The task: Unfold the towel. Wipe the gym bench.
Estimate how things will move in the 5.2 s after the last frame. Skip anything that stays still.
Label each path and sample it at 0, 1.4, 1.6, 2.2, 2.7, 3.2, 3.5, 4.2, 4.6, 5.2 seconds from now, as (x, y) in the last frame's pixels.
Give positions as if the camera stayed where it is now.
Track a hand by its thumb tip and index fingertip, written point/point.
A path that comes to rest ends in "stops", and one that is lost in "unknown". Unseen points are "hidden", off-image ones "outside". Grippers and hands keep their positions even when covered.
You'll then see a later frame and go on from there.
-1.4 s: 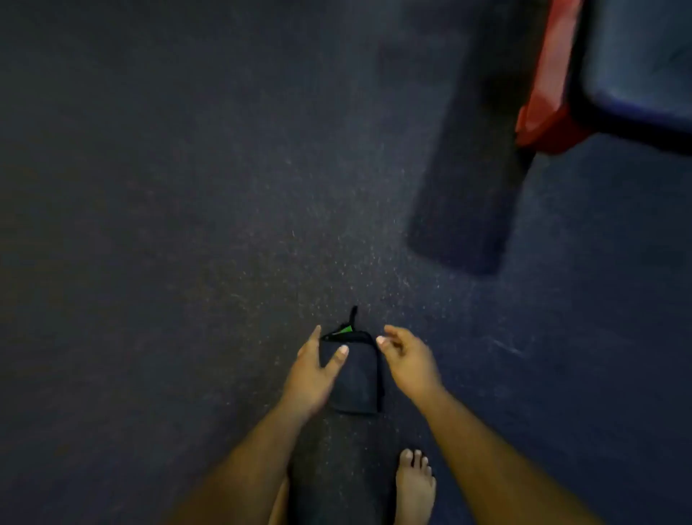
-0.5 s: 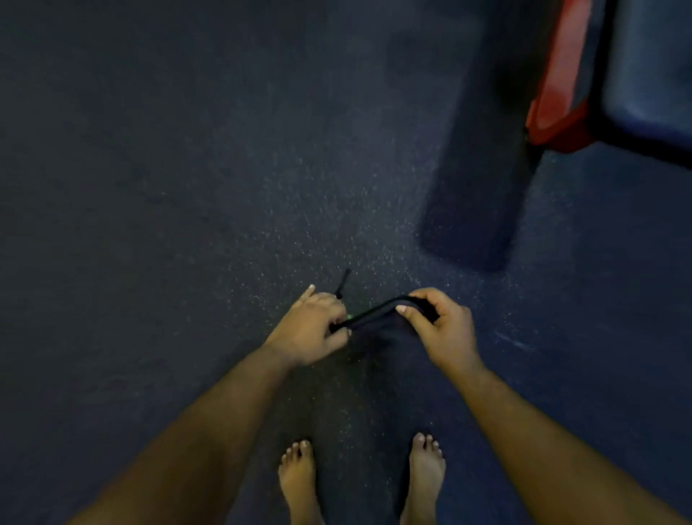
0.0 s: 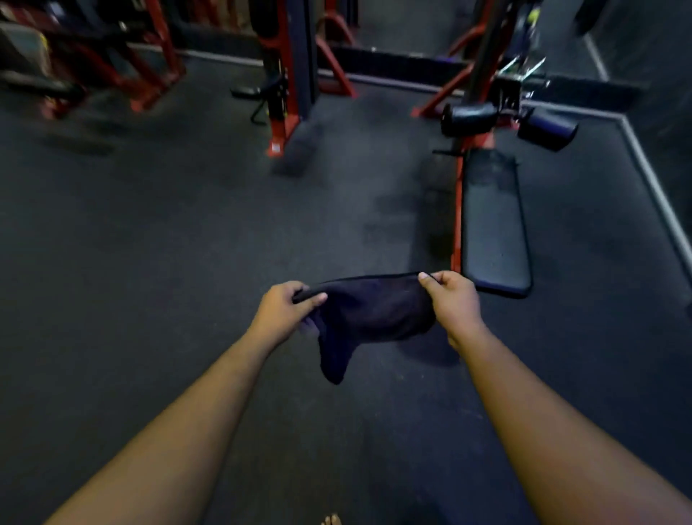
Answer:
green and dark gray towel: (362, 314) (352, 94) (348, 59) (426, 29) (479, 32) (480, 108) (501, 148) (508, 262) (495, 270) (498, 280)
left hand: (320, 300)/(312, 310) (365, 44)/(376, 36) (366, 27)/(379, 22) (415, 35)/(416, 50) (462, 51)/(470, 49) (493, 91)/(493, 93) (490, 139)/(505, 139) (488, 244)/(498, 254) (490, 254)/(506, 255) (488, 254)/(506, 256)
right hand: (424, 274)/(427, 289) (393, 92)/(401, 86) (393, 50)/(406, 11) outside (535, 1)/(524, 16) (503, 106)/(506, 114) (494, 164)/(511, 162) (482, 263)/(491, 270) (495, 260)/(512, 269) (504, 274)/(519, 282)

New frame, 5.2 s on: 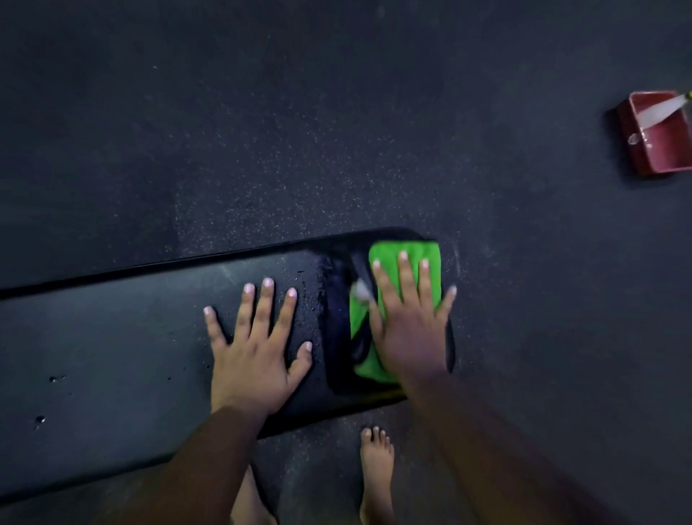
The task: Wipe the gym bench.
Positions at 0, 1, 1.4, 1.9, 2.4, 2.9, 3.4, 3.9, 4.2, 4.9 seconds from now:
green and dark gray towel: (396, 311) (383, 264) (360, 268) (293, 277) (245, 282) (259, 297) (246, 344) (258, 390) (289, 376) (405, 320)
left hand: (302, 344)/(285, 294) (349, 355)/(314, 319) (350, 324)/(297, 315) (344, 327)/(282, 336) (346, 329)/(280, 345) (338, 341)/(274, 364) (352, 374)/(301, 410) (399, 378)/(359, 425) (437, 367)/(401, 415) (452, 372)/(439, 427)
right hand: (372, 299)/(381, 260) (360, 269)/(341, 234) (343, 282)/(310, 256) (281, 296)/(238, 284) (241, 304)/(193, 302) (254, 326)/(206, 323) (244, 382)/(193, 383) (261, 432)/(213, 448) (309, 394)/(274, 425) (439, 311)/(430, 356)

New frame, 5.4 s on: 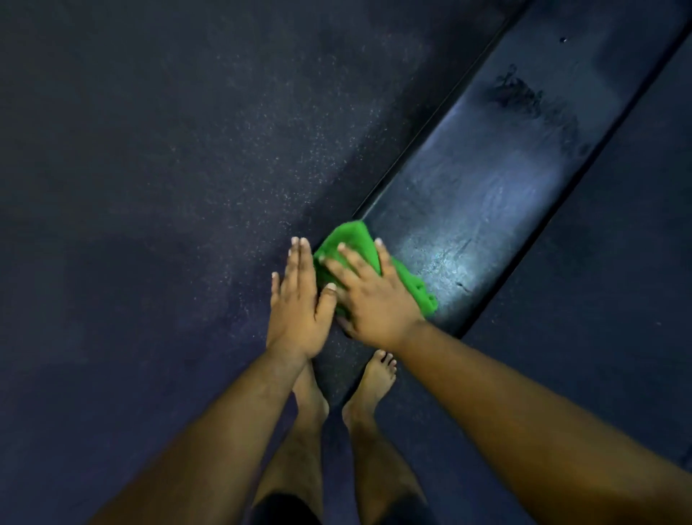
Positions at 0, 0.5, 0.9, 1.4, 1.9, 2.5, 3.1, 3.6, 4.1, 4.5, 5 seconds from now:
green and dark gray towel: (368, 276) (454, 273) (460, 208) (525, 50) (560, 65) (598, 118) outside outside outside outside outside
left hand: (328, 284)/(300, 241) (385, 291)/(364, 241) (418, 232)/(393, 188) (462, 168)/(433, 130) (486, 163)/(467, 120) (526, 128)/(517, 86) (569, 35)/outside (554, 43)/(533, 7) (522, 82)/(492, 46) (540, 79)/(515, 39) (583, 45)/(564, 5)
right hand: (340, 311)/(328, 279) (432, 269)/(432, 232) (446, 218)/(432, 182) (499, 52)/(495, 16) (534, 75)/(546, 32) (574, 120)/(599, 88) outside outside outside (603, 7)/outside (664, 5)/outside

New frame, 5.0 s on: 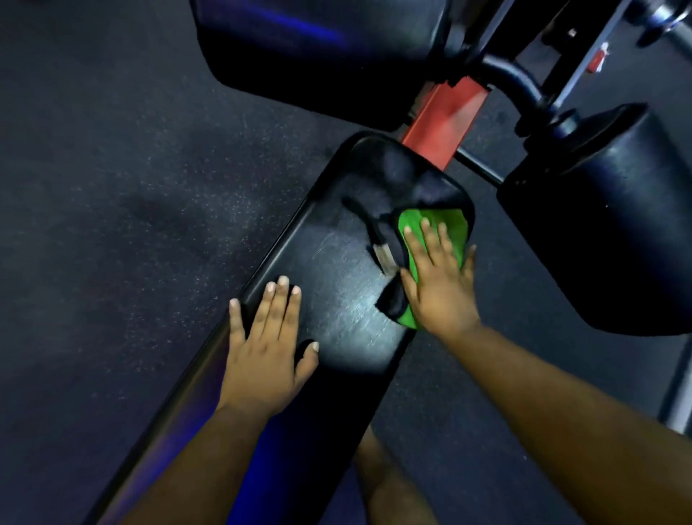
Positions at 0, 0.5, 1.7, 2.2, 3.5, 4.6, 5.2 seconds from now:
green and dark gray towel: (425, 263) (436, 207) (401, 215) (336, 211) (218, 454) outside outside
left hand: (310, 342)/(289, 291) (332, 287)/(315, 236) (311, 317)/(294, 266) (296, 321)/(260, 271) outside/(132, 506) outside outside
right hand: (404, 272)/(410, 227) (415, 195)/(432, 165) (370, 197)/(398, 165) (293, 221)/(299, 183) (189, 484)/(164, 435) outside outside

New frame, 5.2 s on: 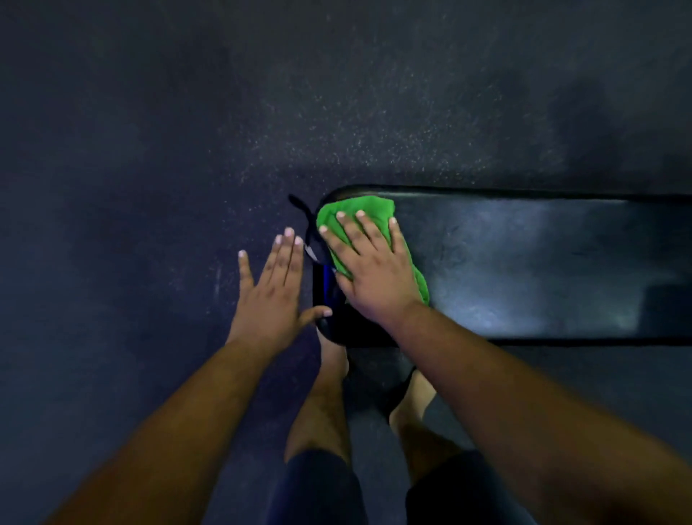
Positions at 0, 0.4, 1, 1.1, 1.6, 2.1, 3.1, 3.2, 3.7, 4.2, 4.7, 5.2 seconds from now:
green and dark gray towel: (368, 249) (402, 310) (479, 330) (516, 300) (470, 331) (500, 347) (553, 302) (549, 309) (684, 371) (643, 359) (567, 307) (563, 327)
left hand: (332, 307)/(293, 240) (356, 356)/(335, 263) (454, 346)/(430, 277) (444, 344)/(423, 277) (451, 360)/(424, 279) (492, 341)/(481, 304) (514, 308)/(492, 275) (524, 292)/(495, 302) (641, 371)/(614, 348) (622, 327)/(589, 302) (477, 306)/(470, 257) (478, 306)/(476, 257)
right hand: (341, 269)/(332, 222) (387, 346)/(367, 307) (452, 344)/(458, 301) (500, 302)/(510, 262) (446, 346)/(451, 299) (510, 330)/(516, 334) (594, 322)/(590, 295) (578, 286)/(588, 265) outside outside (516, 308)/(546, 264) (526, 319)/(555, 284)

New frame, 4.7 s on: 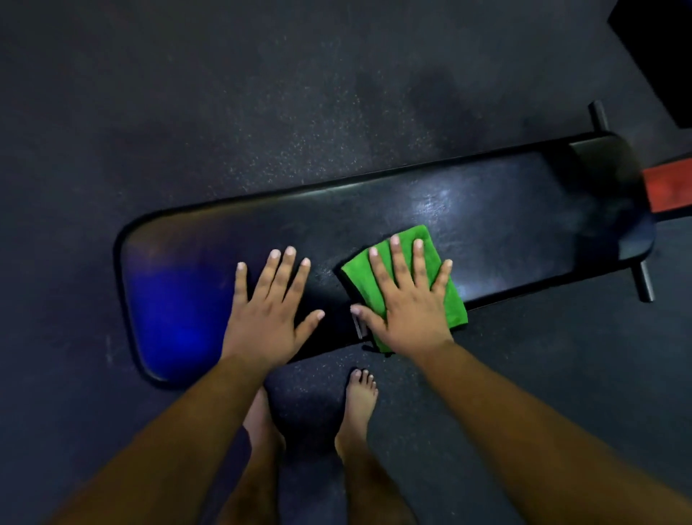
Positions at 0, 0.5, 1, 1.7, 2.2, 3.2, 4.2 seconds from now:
green and dark gray towel: (403, 288) (406, 309) (395, 295) (344, 320) (313, 321) (223, 331) (249, 415)
left hand: (317, 310)/(300, 262) (318, 311)/(303, 260) (311, 311)/(293, 258) (268, 312)/(243, 259) (211, 317)/(177, 267) (143, 374)/(114, 323) (136, 472)/(123, 383)
right hand: (356, 303)/(376, 250) (370, 310)/(390, 267) (356, 312)/(379, 260) (311, 332)/(322, 285) (277, 334)/(285, 284) (189, 357)/(167, 306) (239, 437)/(183, 372)

